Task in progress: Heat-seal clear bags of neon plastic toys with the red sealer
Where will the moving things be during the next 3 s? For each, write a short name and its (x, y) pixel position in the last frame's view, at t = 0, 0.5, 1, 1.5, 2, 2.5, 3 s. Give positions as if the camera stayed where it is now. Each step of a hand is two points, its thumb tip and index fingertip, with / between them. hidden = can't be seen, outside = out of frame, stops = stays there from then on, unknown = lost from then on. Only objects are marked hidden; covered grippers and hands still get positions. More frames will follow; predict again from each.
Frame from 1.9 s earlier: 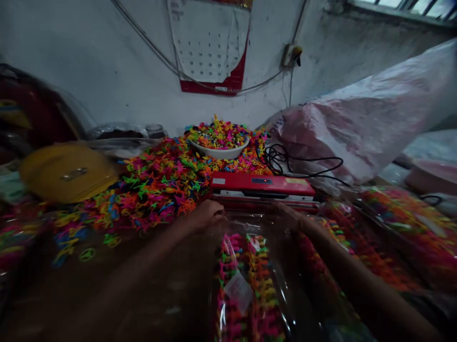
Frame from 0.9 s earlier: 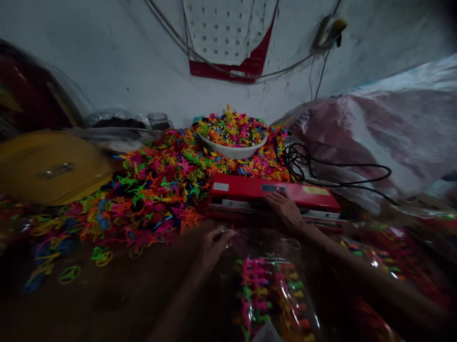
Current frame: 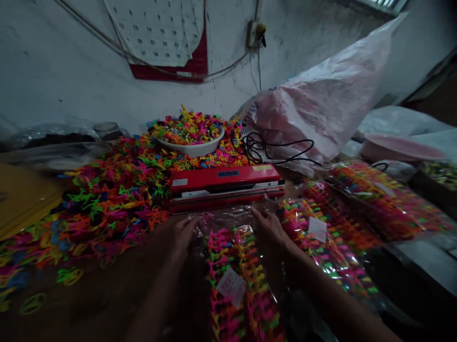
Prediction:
clear bag of neon toys: (239, 280) (239, 266) (237, 260) (241, 257) (241, 252) (241, 249) (242, 248)
left hand: (202, 217)/(200, 220) (199, 207)/(196, 211) (193, 206)/(193, 210) (200, 197)/(200, 205) (198, 201)/(197, 205) (194, 199)/(193, 204) (193, 200)/(193, 202)
right hand: (250, 210)/(251, 222) (251, 195)/(248, 201) (253, 199)/(249, 208) (259, 194)/(257, 201) (256, 196)/(256, 204) (257, 192)/(254, 196) (262, 190)/(262, 196)

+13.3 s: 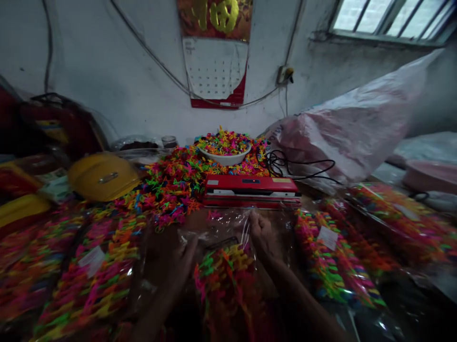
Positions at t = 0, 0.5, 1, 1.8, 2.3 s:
clear bag of neon toys: (227, 280) (251, 252) (251, 250) (251, 243) (253, 239)
left hand: (197, 235)/(200, 242) (227, 201)/(228, 205) (222, 200)/(223, 206) (220, 196)/(218, 199) (221, 206)/(225, 201)
right hand: (253, 211)/(244, 224) (276, 202)/(272, 210) (275, 203)/(273, 213) (276, 199)/(274, 202) (276, 206)/(271, 202)

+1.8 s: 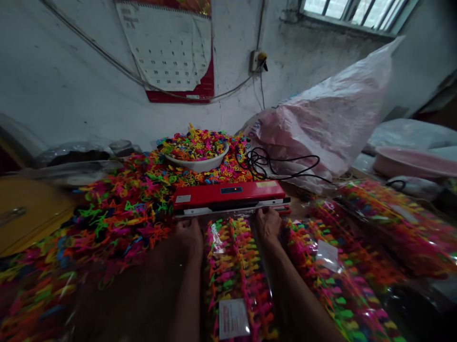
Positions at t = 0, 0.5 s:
left hand: (193, 218)/(191, 222) (194, 233)/(200, 223)
right hand: (262, 210)/(260, 213) (263, 221)/(257, 215)

